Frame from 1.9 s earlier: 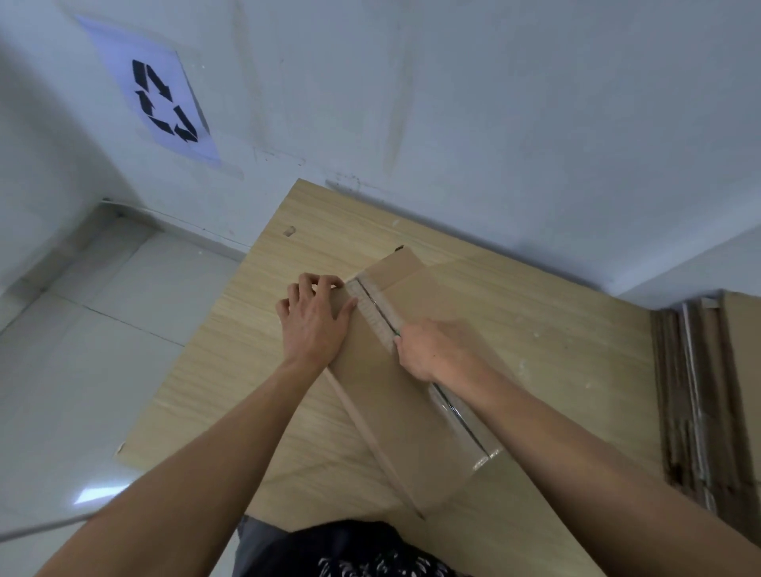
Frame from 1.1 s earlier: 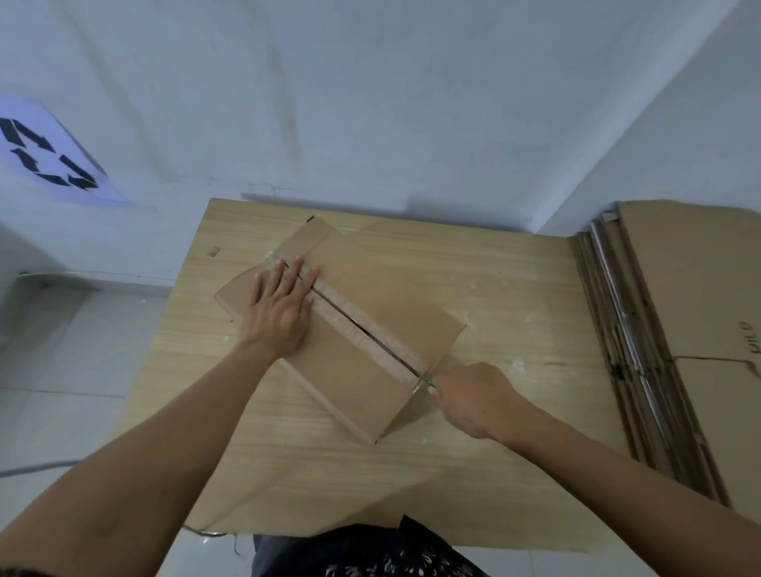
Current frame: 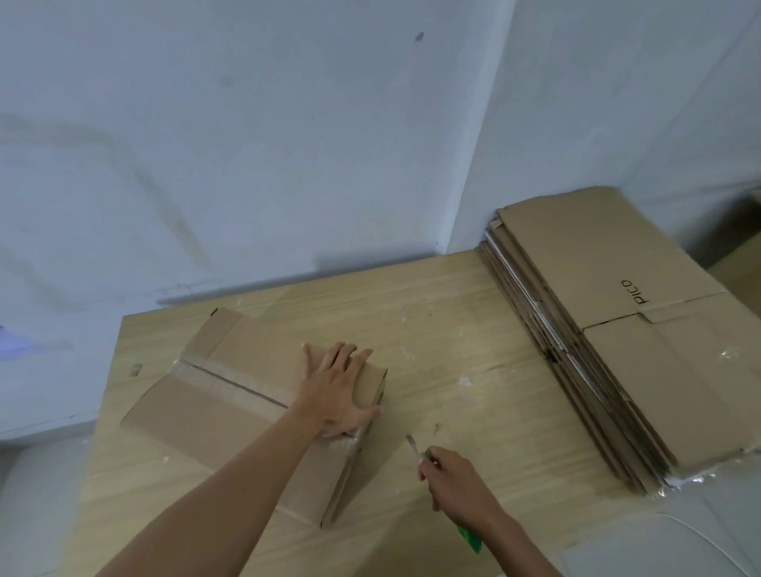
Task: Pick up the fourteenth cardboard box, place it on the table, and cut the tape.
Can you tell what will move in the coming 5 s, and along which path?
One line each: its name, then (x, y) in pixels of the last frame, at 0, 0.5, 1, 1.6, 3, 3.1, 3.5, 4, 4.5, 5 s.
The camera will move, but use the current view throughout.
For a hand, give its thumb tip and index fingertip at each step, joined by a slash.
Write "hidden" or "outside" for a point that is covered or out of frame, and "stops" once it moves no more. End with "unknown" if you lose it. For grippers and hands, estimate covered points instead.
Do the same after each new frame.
brown cardboard box marked PICO: (262, 410) (261, 413) (262, 410) (260, 410) (258, 405) (257, 406) (255, 407) (262, 407) (238, 402) (196, 412)
green utility knife: (447, 496) (425, 486) (401, 483) (396, 483) (381, 472) (380, 468) (428, 407) (363, 485) (354, 478) (314, 428)
left hand: (384, 402)/(368, 348) (380, 389)/(364, 346) (377, 396)/(367, 346) (376, 393)/(368, 346) (332, 476)/(302, 409) (331, 477)/(301, 410) (332, 480)/(299, 412) (187, 396)/(139, 371) (162, 435)/(89, 392) (156, 474)/(129, 415)
right hand: (420, 457)/(424, 482) (396, 446)/(398, 471) (376, 440)/(374, 467) (369, 445)/(372, 470) (356, 472)/(360, 471) (355, 470)/(361, 468) (403, 396)/(406, 395) (328, 471)/(340, 480) (340, 449)/(341, 446) (303, 431)/(315, 420)

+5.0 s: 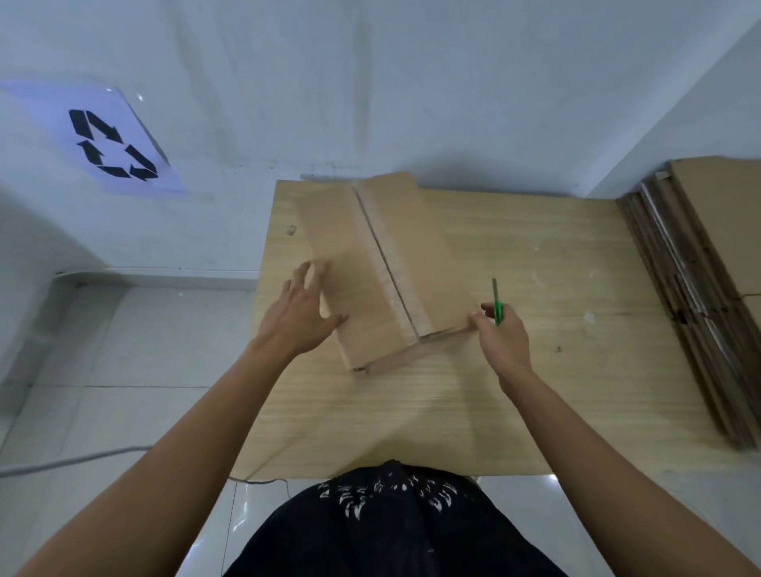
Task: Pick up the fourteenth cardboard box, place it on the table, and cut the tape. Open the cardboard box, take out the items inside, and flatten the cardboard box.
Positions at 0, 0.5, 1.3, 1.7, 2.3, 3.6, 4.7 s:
brown cardboard box marked PICO: (383, 271) (385, 288) (385, 285) (385, 285) (393, 285) (381, 288) (379, 276)
green utility knife: (497, 309) (508, 356) (508, 376) (500, 387) (518, 382) (544, 311) (544, 311)
left hand: (347, 312)/(326, 259) (404, 315)/(390, 278) (495, 310)/(486, 266) (495, 308)/(488, 261) (463, 368)/(456, 290) (390, 377)/(354, 326) (370, 323)/(349, 308)
right hand: (474, 312)/(479, 308) (500, 325)/(493, 328) (491, 342)/(497, 369) (476, 354)/(480, 376) (499, 372)/(506, 399) (483, 334)/(489, 285) (456, 326)/(457, 332)

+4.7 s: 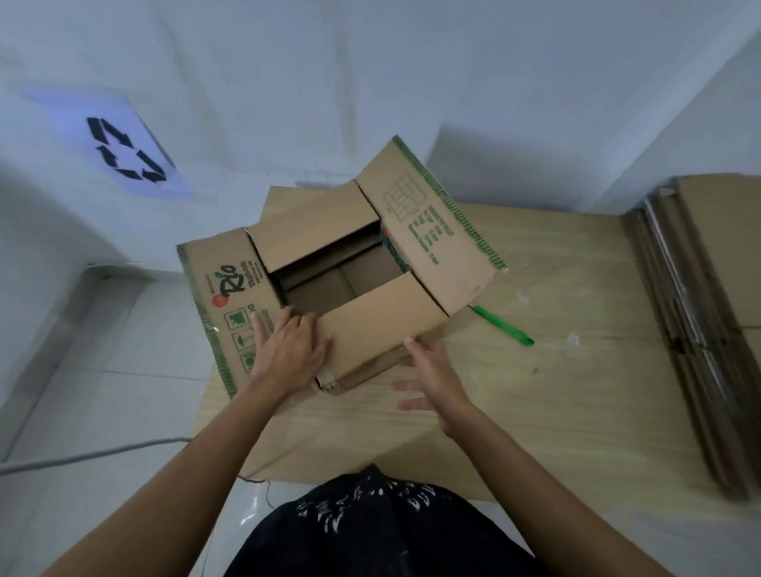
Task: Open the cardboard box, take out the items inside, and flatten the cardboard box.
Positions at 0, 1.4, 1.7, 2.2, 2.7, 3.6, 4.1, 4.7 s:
brown cardboard box marked PICO: (342, 283) (349, 277) (341, 269) (330, 222) (327, 216) (312, 226) (335, 223) (346, 246)
left hand: (327, 329)/(313, 312) (235, 284)/(247, 306) (229, 279)/(243, 297) (171, 241)/(210, 243) (224, 219)/(265, 232) (224, 247)/(253, 246) (236, 232)/(251, 228) (285, 215)/(254, 136)
right hand: (408, 338)/(414, 344) (488, 317)/(540, 310) (306, 362)/(339, 291) (349, 239)/(366, 258) (423, 179)/(410, 188) (375, 208)/(389, 172) (420, 257)/(440, 203) (497, 233)/(474, 231)

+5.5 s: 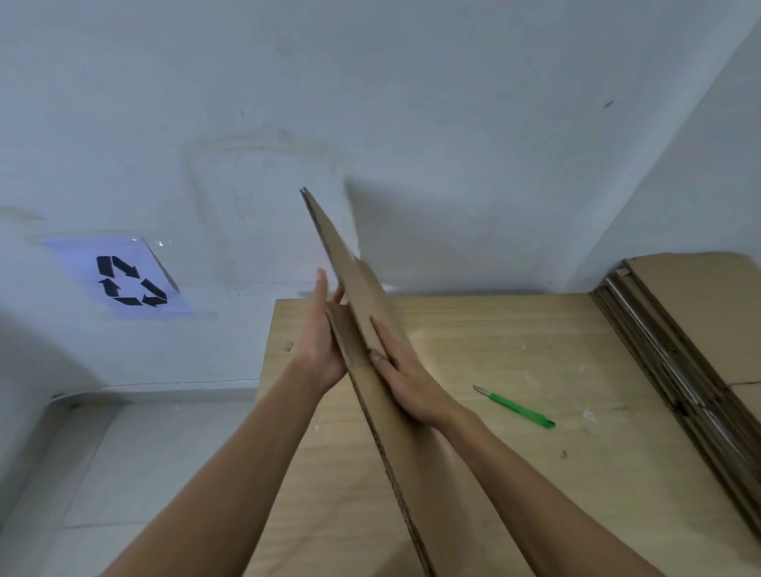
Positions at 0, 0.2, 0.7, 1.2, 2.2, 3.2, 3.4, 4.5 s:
brown cardboard box marked PICO: (380, 387) (379, 398) (391, 376) (401, 446) (399, 442) (562, 435) (685, 445) outside
left hand: (332, 274)/(369, 287) (365, 318)/(365, 316) (323, 308)/(331, 312) (329, 399)/(297, 366) (377, 414)/(371, 379) (466, 400)/(466, 394) (577, 396)/(575, 393) outside/(760, 369)
right hand: (372, 350)/(372, 316) (363, 360)/(369, 323) (468, 357)/(457, 360) (476, 413)/(485, 393) (427, 415)/(431, 385) (648, 446)/(650, 420) outside outside

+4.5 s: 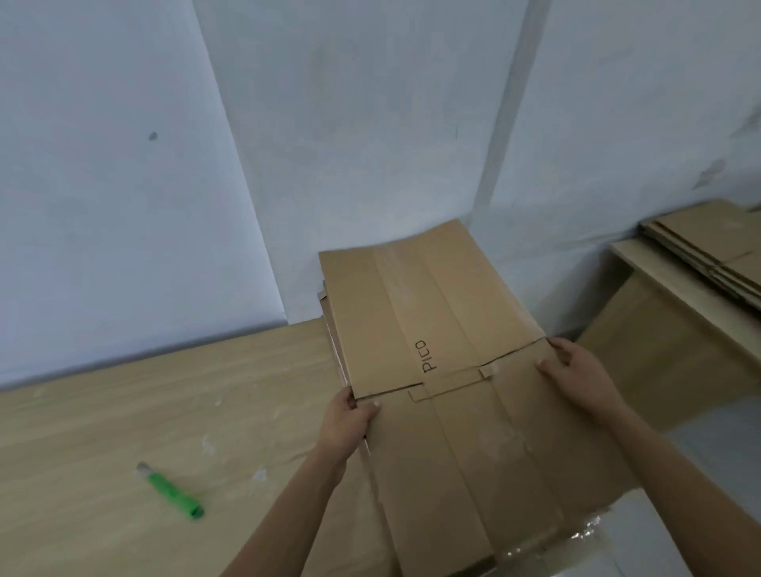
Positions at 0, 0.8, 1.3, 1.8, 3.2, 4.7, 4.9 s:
brown cardboard box marked PICO: (454, 387) (450, 392) (454, 393) (452, 392) (294, 548) hidden hidden
stack of flattened cardboard boxes: (452, 404) (454, 404) (461, 407) (459, 405) outside hidden hidden
left hand: (377, 407)/(375, 392) (381, 396)/(388, 421) (380, 401)/(400, 419) (384, 401)/(399, 420) outside unknown
right hand: (539, 366)/(545, 346) (527, 369)/(506, 393) (521, 357)/(504, 378) (518, 356)/(505, 384) (410, 477)/(391, 491) outside unknown

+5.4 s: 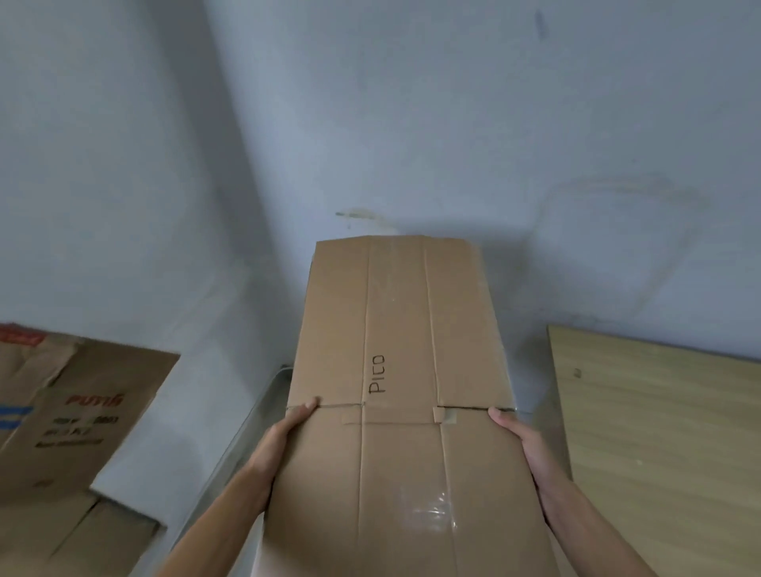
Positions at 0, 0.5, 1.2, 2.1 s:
brown cardboard box marked PICO: (401, 410) (344, 401) (380, 466) (388, 476)
stack of flattened cardboard boxes: (401, 422) (342, 407) (379, 469) (387, 480)
left hand: (319, 403)/(331, 413) (289, 400)/(294, 413) (335, 463)/(337, 472) (358, 458)/(360, 467)
right hand: (486, 415)/(475, 429) (377, 417)/(395, 428) (409, 480)/(415, 483) (420, 482)/(419, 486)

